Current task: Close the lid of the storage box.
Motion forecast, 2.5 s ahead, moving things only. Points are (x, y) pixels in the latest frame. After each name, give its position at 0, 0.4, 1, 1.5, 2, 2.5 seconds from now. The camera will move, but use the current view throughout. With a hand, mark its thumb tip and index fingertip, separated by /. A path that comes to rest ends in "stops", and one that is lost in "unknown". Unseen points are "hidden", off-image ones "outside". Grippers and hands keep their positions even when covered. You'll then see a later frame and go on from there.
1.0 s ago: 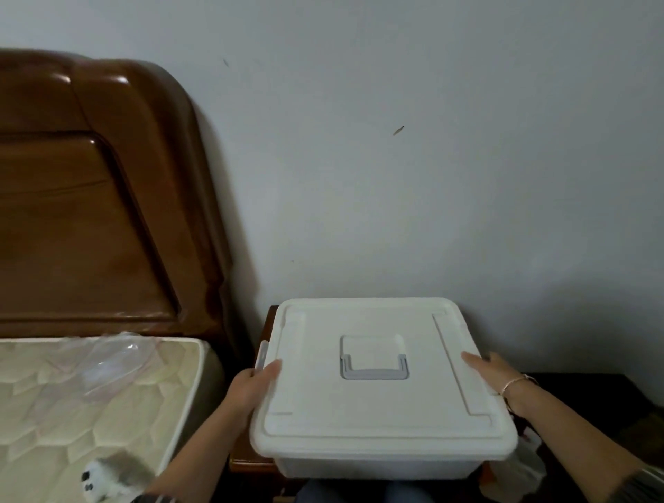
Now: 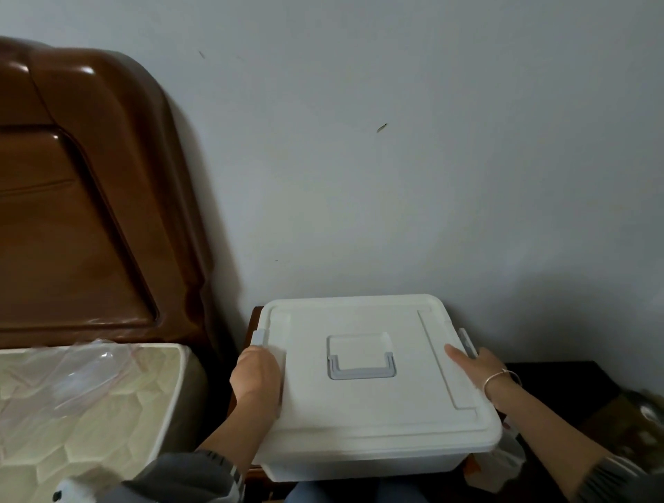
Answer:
white plastic storage box with lid: (367, 386) (367, 386) (364, 387) (364, 389) (365, 385) (355, 343)
left hand: (256, 366)/(246, 361) (255, 365)/(257, 350) (269, 354)/(255, 341) (282, 360)/(259, 328) (259, 382)/(265, 382) (256, 336)/(263, 347)
right hand: (444, 347)/(464, 362) (451, 336)/(467, 352) (451, 340)/(469, 335) (441, 358)/(458, 327) (474, 381)/(463, 370) (454, 338)/(451, 336)

